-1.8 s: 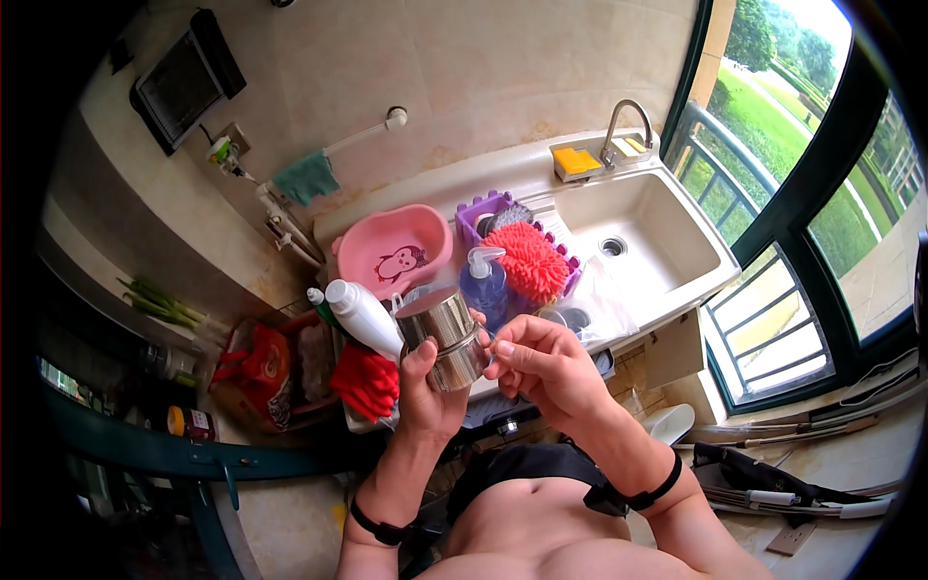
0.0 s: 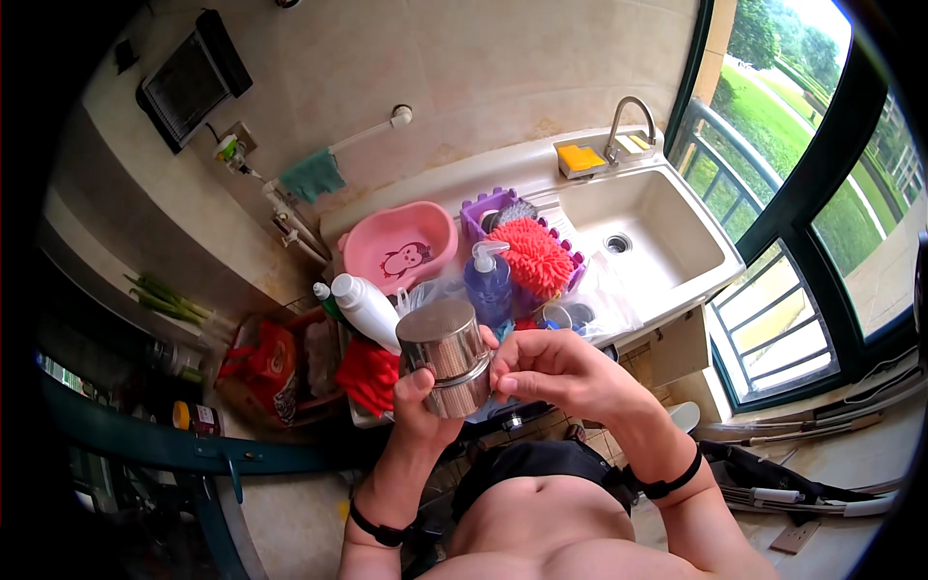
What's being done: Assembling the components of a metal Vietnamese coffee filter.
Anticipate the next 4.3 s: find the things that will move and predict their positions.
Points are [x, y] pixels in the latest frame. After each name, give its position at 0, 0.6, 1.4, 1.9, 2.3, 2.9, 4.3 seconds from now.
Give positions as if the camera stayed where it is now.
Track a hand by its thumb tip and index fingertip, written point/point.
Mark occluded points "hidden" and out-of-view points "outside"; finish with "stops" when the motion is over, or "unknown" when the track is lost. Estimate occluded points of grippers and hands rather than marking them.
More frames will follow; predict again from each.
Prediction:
perforated steel cylindrical filter: [445, 358] [446, 353] [443, 343] [443, 339] [447, 347] [444, 348] [458, 331]
left hand: [415, 371]/[471, 318] [430, 361]/[461, 312] [418, 342]/[461, 300] [422, 344]/[458, 297] [448, 370]/[459, 302] [423, 357]/[463, 307] [420, 315]/[467, 296]
right hand: [500, 376]/[498, 380] [501, 365]/[496, 355] [497, 360]/[498, 353] [507, 363]/[501, 356] [503, 349]/[504, 349] [500, 356]/[501, 347] [499, 342]/[511, 348]

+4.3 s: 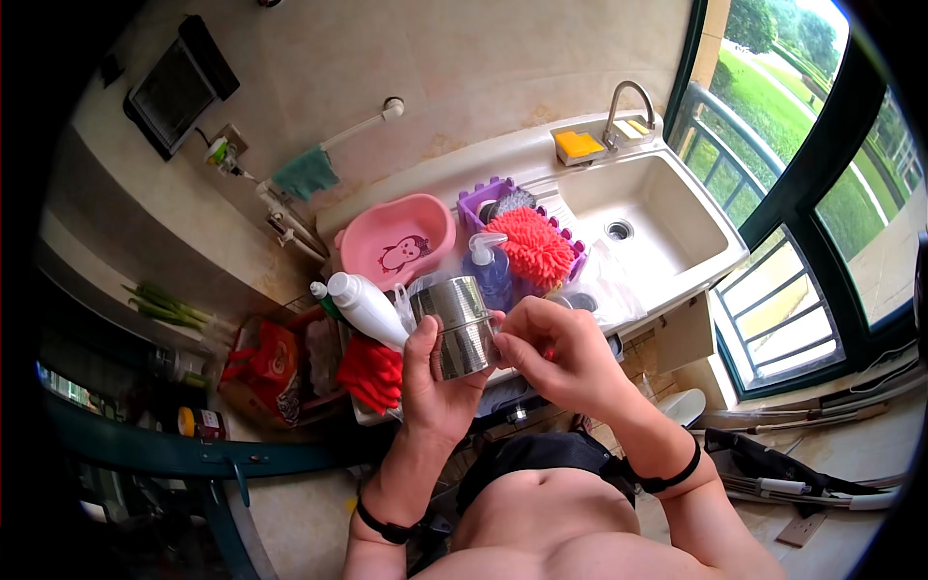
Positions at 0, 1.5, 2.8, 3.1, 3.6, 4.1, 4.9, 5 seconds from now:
perforated steel cylindrical filter: [455, 328] [457, 332] [454, 363] [444, 364] [452, 370] [443, 378] [446, 370] [447, 366]
left hand: [415, 313]/[464, 291] [427, 309]/[475, 300] [416, 348]/[479, 322] [430, 370]/[459, 316] [438, 377]/[458, 320] [453, 410]/[441, 328] [413, 364]/[466, 323] [416, 365]/[465, 321]
right hand: [498, 339]/[511, 345] [527, 381]/[516, 369] [514, 385]/[515, 381] [518, 374]/[518, 373] [528, 358]/[530, 362] [513, 359]/[526, 362] [529, 375]/[508, 362] [529, 379]/[510, 364]

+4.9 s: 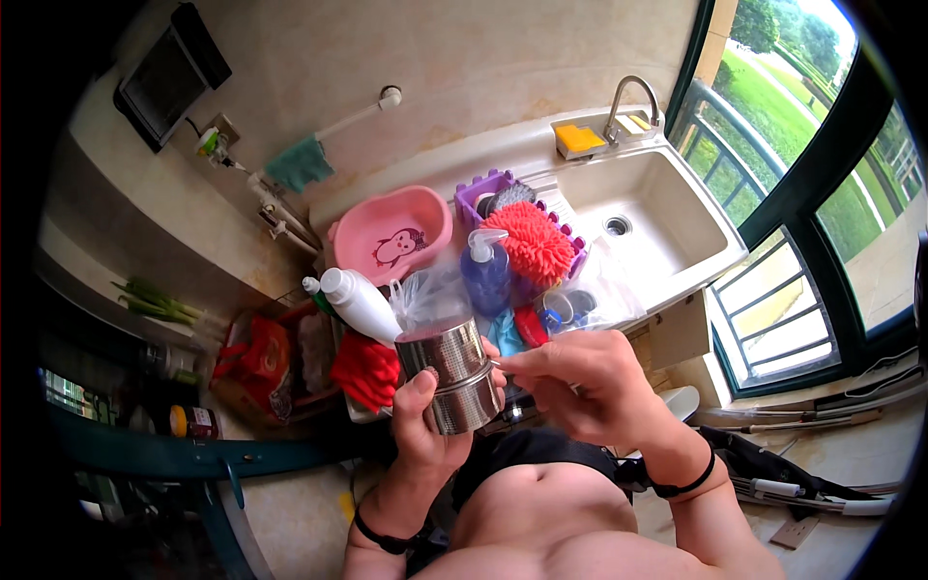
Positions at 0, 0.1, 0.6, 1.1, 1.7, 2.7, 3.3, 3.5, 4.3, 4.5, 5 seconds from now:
perforated steel cylindrical filter: [448, 376] [450, 372] [451, 374] [442, 378] [444, 380] [435, 384] [428, 382] [432, 371] [438, 359] [431, 361] [439, 371]
left hand: [414, 370]/[469, 326] [417, 372]/[467, 323] [427, 386]/[469, 316] [419, 394]/[452, 320] [419, 396]/[445, 317] [429, 421]/[445, 323] [417, 426]/[434, 318] [389, 383]/[453, 315] [389, 352]/[454, 303] [379, 357]/[446, 302] [398, 377]/[445, 307]
right hand: [535, 382]/[514, 369] [535, 386]/[516, 371] [534, 385]/[535, 397] [516, 391]/[514, 401] [532, 360]/[544, 368] [530, 369]/[539, 379] [522, 376]/[516, 371] [524, 381]/[494, 359] [528, 376]/[514, 347] [534, 377]/[525, 358] [548, 363]/[552, 362]

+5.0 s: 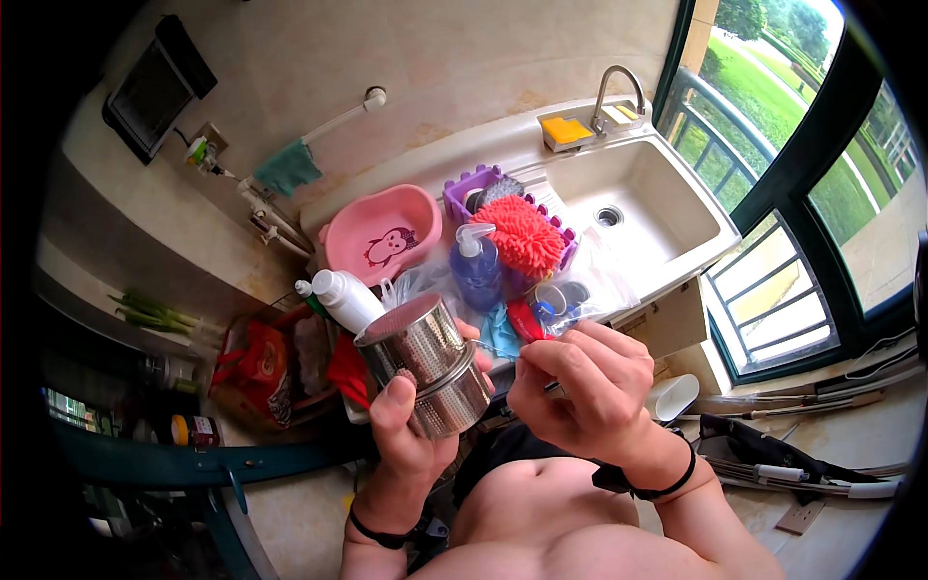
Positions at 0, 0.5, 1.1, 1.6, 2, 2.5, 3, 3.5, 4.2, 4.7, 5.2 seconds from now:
perforated steel cylindrical filter: [426, 365] [426, 379] [435, 332] [444, 331] [443, 322] [445, 324] [453, 332] [470, 334] [489, 334] [483, 346] [468, 359]
left hand: [384, 371]/[431, 301] [405, 406]/[425, 311] [399, 319]/[445, 289] [398, 314]/[461, 286] [385, 310]/[464, 284] [396, 317]/[465, 279] [385, 321]/[491, 292] [412, 314]/[498, 288] [427, 313]/[518, 294] [427, 334]/[513, 293] [444, 371]/[485, 296]
right hand: [536, 353]/[538, 351] [527, 353]/[527, 352] [507, 353]/[500, 367] [538, 376]/[514, 370] [538, 380]/[502, 369] [529, 375]/[510, 364] [534, 370]/[521, 377] [539, 366]/[536, 385] [558, 391]/[551, 394] [565, 380]/[562, 384] [563, 383]/[548, 383]

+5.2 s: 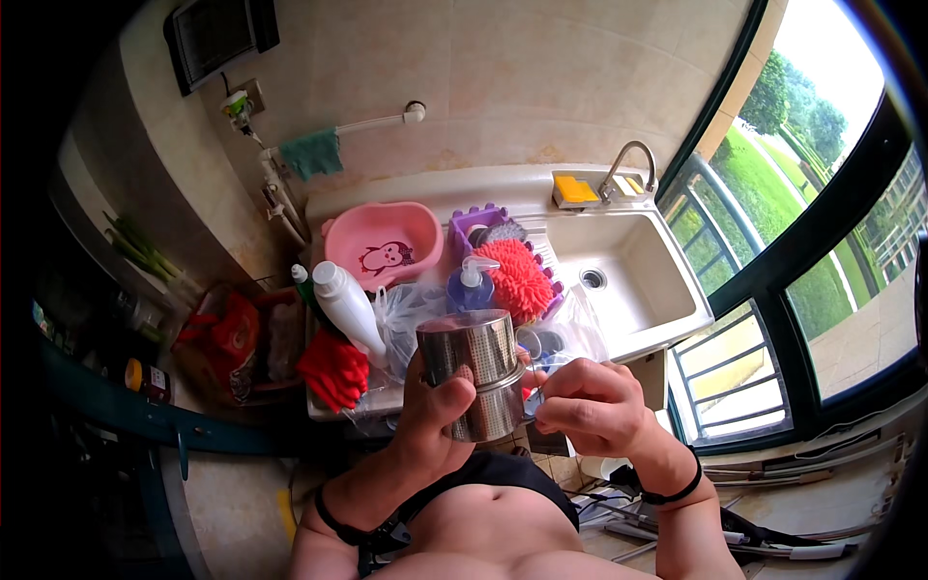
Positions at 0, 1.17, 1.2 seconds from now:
perforated steel cylindrical filter: [473, 374] [473, 412] [465, 405]
left hand: [456, 379]/[494, 323] [505, 467]/[459, 338] [504, 472]/[461, 340]

